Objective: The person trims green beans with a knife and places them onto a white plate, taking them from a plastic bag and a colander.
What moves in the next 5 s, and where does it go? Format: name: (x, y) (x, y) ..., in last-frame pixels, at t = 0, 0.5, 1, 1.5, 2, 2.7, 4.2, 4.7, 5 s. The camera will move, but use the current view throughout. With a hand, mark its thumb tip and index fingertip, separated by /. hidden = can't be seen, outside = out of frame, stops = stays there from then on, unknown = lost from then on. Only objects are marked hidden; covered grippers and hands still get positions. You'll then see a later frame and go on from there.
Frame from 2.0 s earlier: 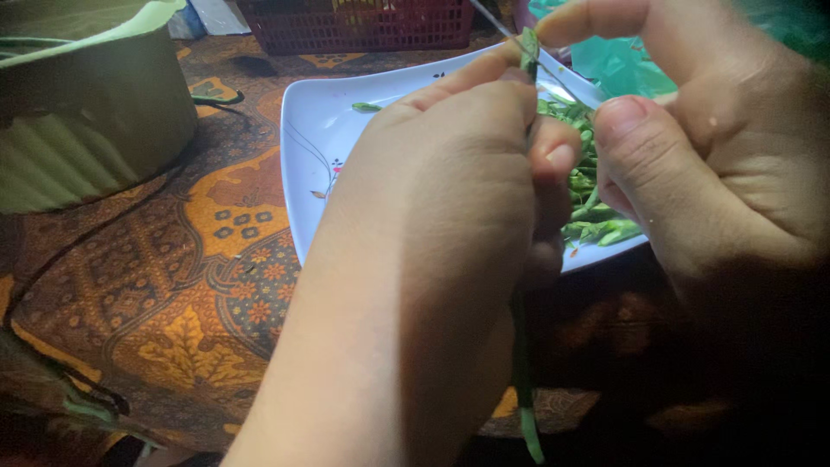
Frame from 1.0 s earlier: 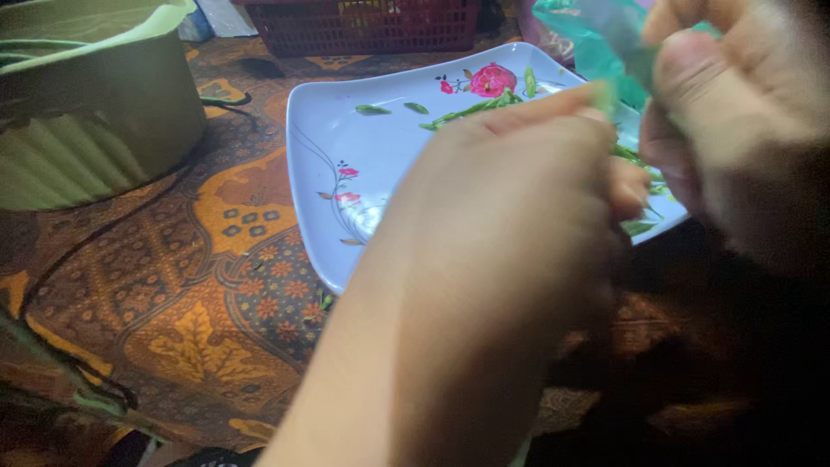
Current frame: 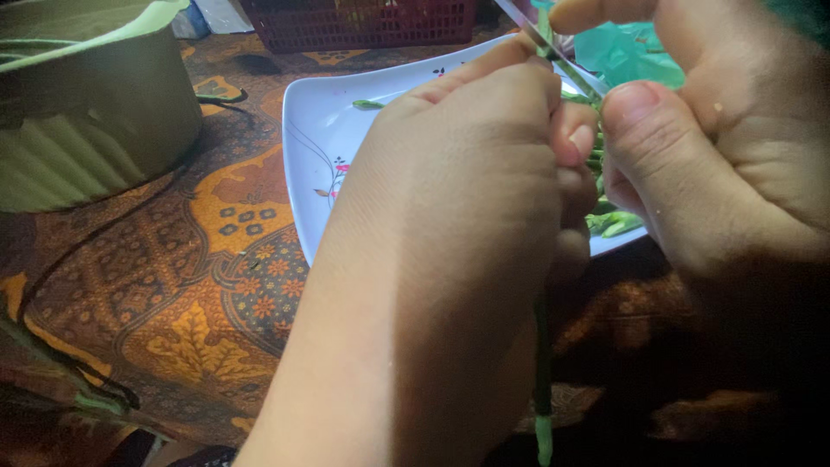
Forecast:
green-handled knife: (581, 82) (593, 67) (628, 115) (558, 91) (596, 67) (620, 78) (657, 89) (583, 87) (593, 73)
long green bean: (542, 331) (609, 91) (506, 330) (528, 345) (530, 351) (533, 359) (531, 352) (549, 334) (551, 456)
left hand: (573, 89)/(609, 67) (625, 127)/(662, 159) (556, 110)/(583, 96) (561, 101)/(611, 66) (615, 80)/(689, 130) (595, 129)/(623, 130) (571, 128)/(616, 135) (579, 114)/(610, 91) (630, 144)/(660, 153)
right hand: (623, 96)/(552, 35) (644, 73)/(604, 53) (660, 71)/(568, 111) (609, 106)/(546, 41) (639, 74)/(591, 22) (665, 57)/(621, 39) (671, 67)/(605, 94) (611, 101)/(543, 38) (637, 75)/(579, 35)

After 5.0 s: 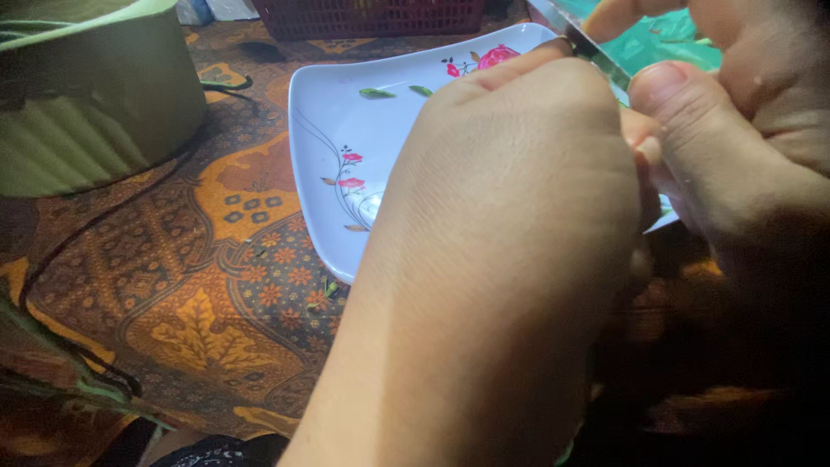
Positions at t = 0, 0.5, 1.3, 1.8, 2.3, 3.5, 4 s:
green-handled knife: (607, 65) (682, 94) (613, 85) (634, 57) (592, 105) (665, 99) (663, 93)
long green bean: (565, 451) (573, 374) (562, 326) (547, 321) (534, 317) (545, 315) (554, 318)
left hand: (650, 134)/(679, 144) (632, 154)/(665, 163) (589, 66)/(622, 116) (651, 138)/(731, 151) (583, 120)/(598, 113) (594, 76)/(629, 125) (591, 80)/(630, 119)
right hand: (653, 67)/(593, 26) (651, 51)/(596, 105) (650, 95)/(592, 27) (652, 88)/(597, 26) (637, 120)/(578, 43) (676, 62)/(595, 94) (671, 63)/(669, 170)

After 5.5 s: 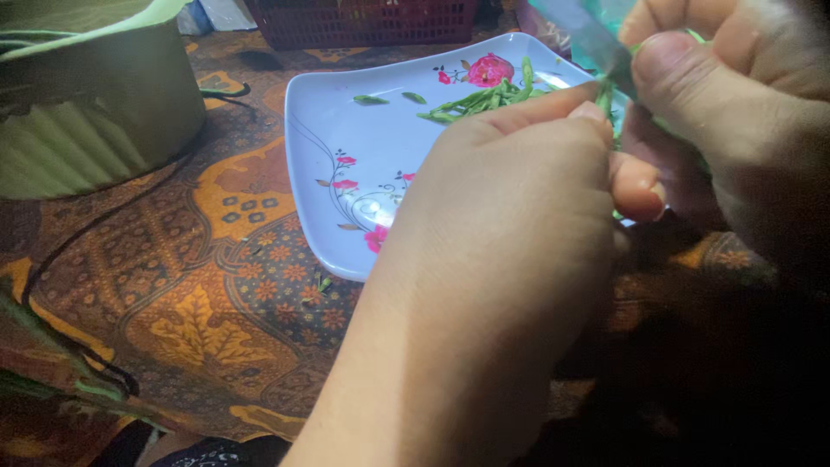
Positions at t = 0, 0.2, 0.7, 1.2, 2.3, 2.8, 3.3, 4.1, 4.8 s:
green-handled knife: (620, 67) (696, 34) (650, 93) (552, 89) (649, 110) (584, 79) (593, 65) (550, 100) (590, 71)
long green bean: (606, 104) (535, 383) (535, 314) (533, 292) (549, 303) (544, 296) (584, 423) (540, 314) (606, 98)
left hand: (604, 123)/(659, 155) (578, 152)/(612, 144) (580, 110)/(614, 120) (563, 104)/(586, 88) (566, 110)/(622, 150) (571, 115)/(592, 104) (630, 148)/(636, 185) (571, 133)/(575, 131) (604, 117)/(655, 137)
right hand: (656, 39)/(614, 97) (676, 37)/(634, 105) (653, 62)/(580, 102) (615, 115)/(548, 40) (650, 72)/(585, 135) (625, 97)/(578, 28) (652, 75)/(588, 33) (614, 130)/(557, 71) (636, 83)/(607, 69)

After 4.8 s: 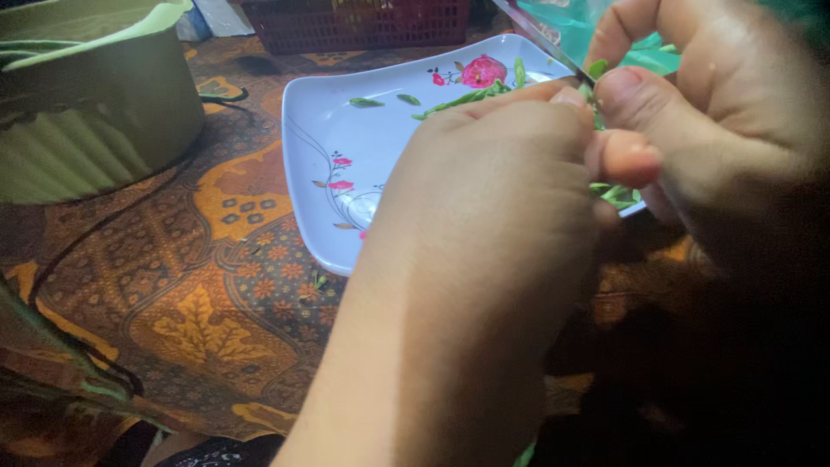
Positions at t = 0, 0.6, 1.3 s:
green-handled knife: (580, 74) (646, 92) (552, 89)
long green bean: (590, 101) (555, 347) (550, 339)
left hand: (589, 119)/(637, 139) (559, 102)/(617, 114) (558, 130)/(574, 135)
right hand: (624, 86)/(596, 72) (653, 64)/(575, 105) (610, 122)/(547, 54)

